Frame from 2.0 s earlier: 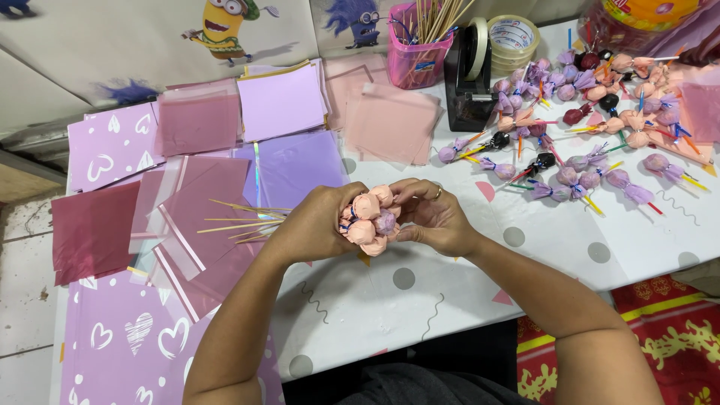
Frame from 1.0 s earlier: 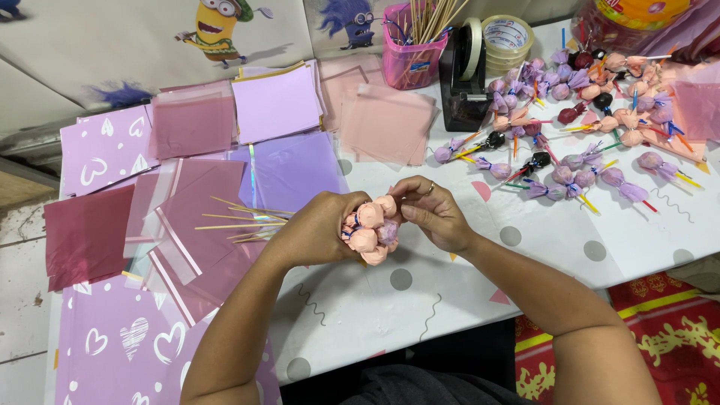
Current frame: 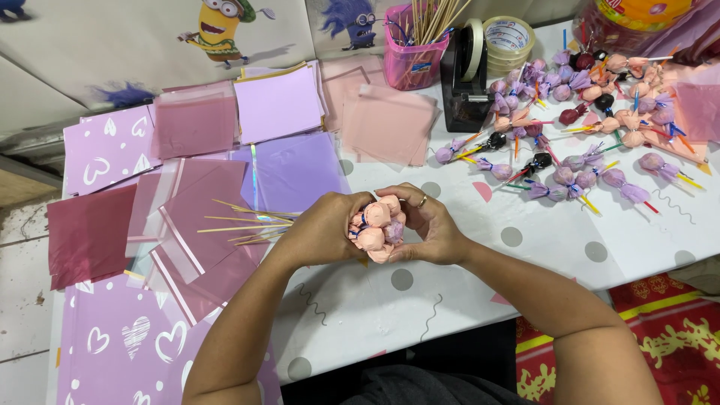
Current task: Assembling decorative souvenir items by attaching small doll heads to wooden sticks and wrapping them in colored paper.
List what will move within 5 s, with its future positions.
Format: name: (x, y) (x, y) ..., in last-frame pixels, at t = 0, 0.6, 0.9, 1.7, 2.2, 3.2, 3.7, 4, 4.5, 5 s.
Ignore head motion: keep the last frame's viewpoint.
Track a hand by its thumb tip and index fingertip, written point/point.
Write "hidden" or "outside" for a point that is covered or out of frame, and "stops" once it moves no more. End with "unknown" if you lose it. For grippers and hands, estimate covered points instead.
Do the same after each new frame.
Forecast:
bunch of peach paper-wrapped lollipops on wooden sticks: (372, 227) (372, 227) (372, 227) (374, 232) (377, 235) (396, 220) (398, 219) (398, 220) (400, 219) (412, 196)
left hand: (374, 258)/(371, 222) (371, 260)/(371, 222) (374, 260)/(372, 222) (374, 263)/(374, 227) (376, 265)/(376, 230) (387, 241)/(383, 212) (390, 236)/(387, 208) (394, 233)/(386, 196) (396, 238)/(392, 169) (372, 222)/(377, 196)
right hand: (389, 257)/(379, 192) (395, 249)/(377, 192) (394, 247)/(379, 192) (405, 213)/(383, 196) (401, 210)/(381, 201) (380, 236)/(392, 187) (389, 225)/(392, 203) (389, 221)/(392, 205) (392, 220)/(394, 206) (427, 187)/(433, 172)

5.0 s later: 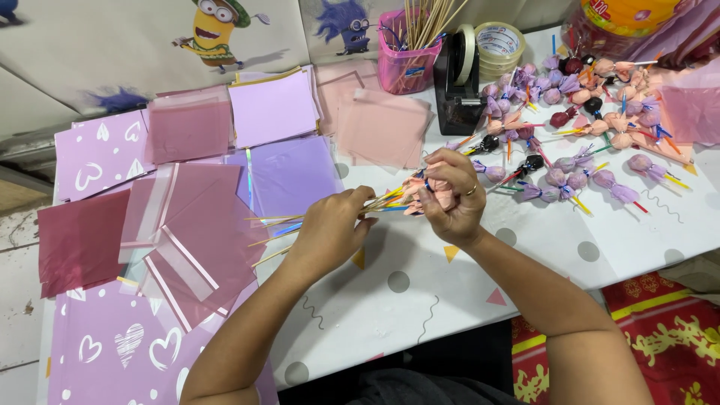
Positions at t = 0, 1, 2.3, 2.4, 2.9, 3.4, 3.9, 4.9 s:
bunch of peach paper-wrapped lollipops on wooden sticks: (407, 198) (425, 181) (400, 154) (402, 156) (399, 152) (400, 152) (392, 148) (392, 151)
strip of clear tape: hidden hidden hidden hidden (471, 100) (472, 136) (447, 153) (378, 198)
left hand: (368, 224)/(373, 198) (377, 205)/(380, 201) (362, 194)/(369, 208) stops
right hand: (422, 188)/(428, 173) (447, 164)/(453, 151) (475, 83)/(473, 87) (471, 88)/(472, 93) (480, 102)/(484, 108) (475, 141)/(476, 147) (449, 155)/(449, 160) (391, 190)/(387, 198)

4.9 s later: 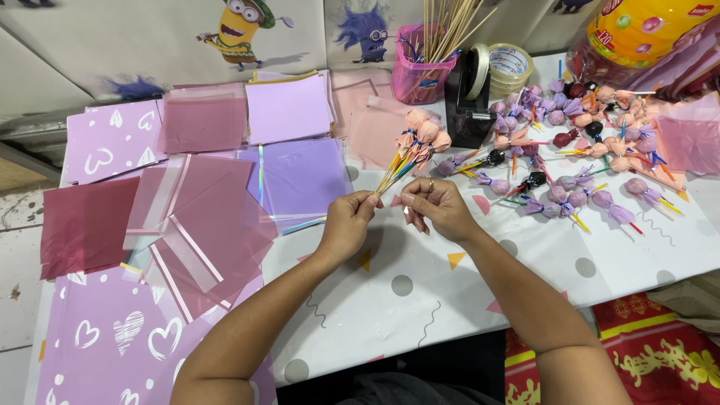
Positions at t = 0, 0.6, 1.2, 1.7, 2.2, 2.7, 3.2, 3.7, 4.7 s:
left hand: (372, 195)/(382, 208) (371, 194)/(381, 206) (369, 192)/(378, 203) (370, 191)/(379, 202) (372, 192)/(382, 203) (373, 192)/(382, 204) (378, 194)/(388, 208) (380, 196)/(390, 209) (381, 201)/(368, 176)
right hand: (406, 194)/(401, 201) (400, 198)/(412, 206) (393, 213)/(402, 203) (397, 209)/(402, 198) (396, 213)/(402, 199) (397, 205)/(410, 204) (400, 211)/(407, 206) (408, 207)/(409, 207) (402, 201)/(402, 202)

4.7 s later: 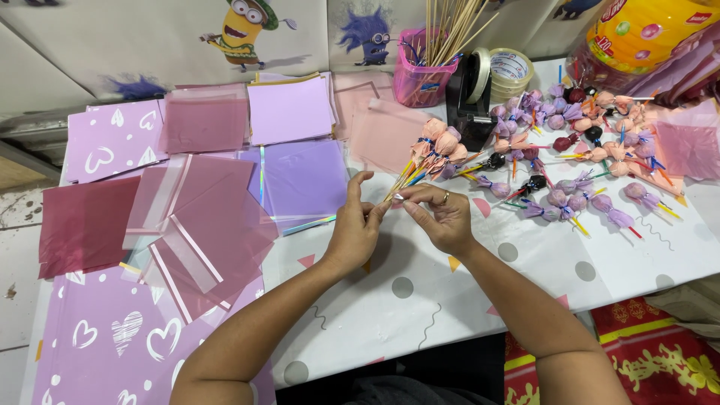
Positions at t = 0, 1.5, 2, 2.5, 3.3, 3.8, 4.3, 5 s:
bunch of peach paper-wrapped lollipops on wooden sticks: (421, 166) (407, 144) (443, 180) (457, 206) (430, 173) (434, 179) (430, 169) (424, 165)
left hand: (383, 203)/(371, 178) (373, 191)/(383, 200) (403, 216)/(407, 234) (415, 230)/(427, 242) (377, 208)/(406, 186) (392, 209)/(409, 195) (383, 206)/(405, 187) (379, 202)/(376, 192)
right hand: (404, 203)/(405, 204) (413, 198)/(415, 204) (405, 190)/(403, 192) (405, 210)/(404, 211) (418, 205)/(403, 198) (404, 206)/(389, 191) (405, 204)/(399, 193) (407, 204)/(402, 196)

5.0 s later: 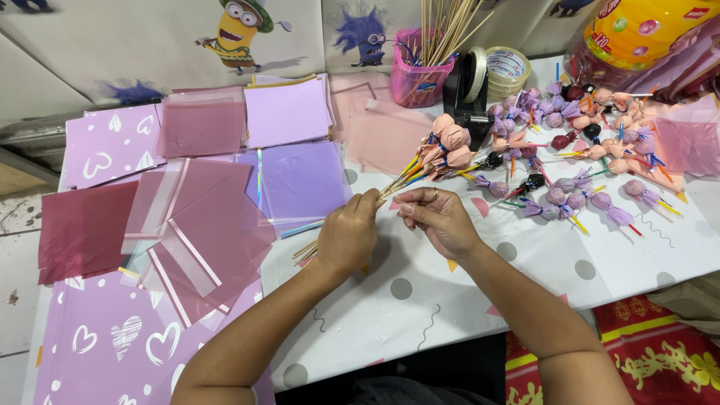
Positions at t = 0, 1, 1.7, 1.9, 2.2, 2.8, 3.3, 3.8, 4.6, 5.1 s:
bunch of peach paper-wrapped lollipops on wooden sticks: (421, 166) (438, 175) (443, 159) (449, 157) (453, 157) (450, 151) (477, 132) (479, 133) (398, 105) (418, 109)
left hand: (376, 204)/(374, 194) (399, 216)/(404, 238) (404, 223)/(403, 221) (401, 221)/(401, 218) (393, 215)/(403, 232) (398, 219)/(413, 239) (399, 221)/(415, 214) (394, 218)/(401, 208) (367, 203)/(378, 219) (371, 206)/(381, 223)
right hand: (405, 206)/(399, 197) (410, 209)/(403, 203) (420, 189)/(422, 198) (424, 182)/(426, 191) (425, 186)/(423, 180) (424, 187)/(418, 182) (448, 161)/(445, 157) (449, 156)/(446, 155) (497, 111)/(502, 106) (482, 105)/(483, 111)

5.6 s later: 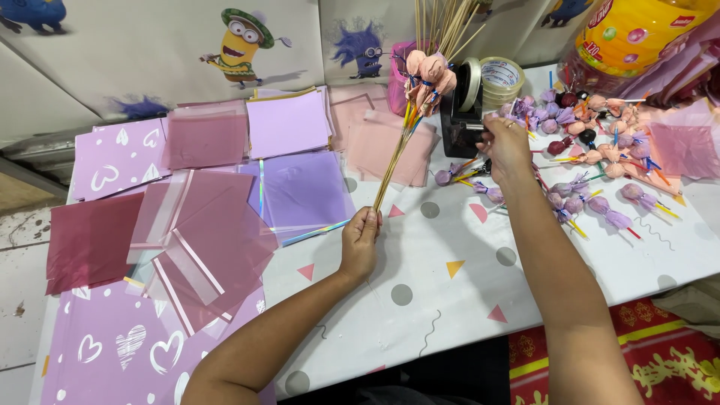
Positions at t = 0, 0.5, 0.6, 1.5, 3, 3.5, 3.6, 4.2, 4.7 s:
bunch of peach paper-wrapped lollipops on wooden sticks: (413, 115) (411, 116) (411, 116) (408, 118) (427, 125) (430, 126) (433, 126) (426, 121) (422, 120)
strip of clear tape: (477, 125) (479, 151) (477, 152) (409, 208) (390, 205) stops
right hand: (487, 116)/(488, 121) (483, 155)/(485, 160) (478, 157)/(480, 163) (417, 209)/(417, 208) (396, 204)/(411, 210) (390, 204)/(407, 213) (388, 204)/(408, 213) (395, 205)/(405, 213) (394, 207)/(395, 189)

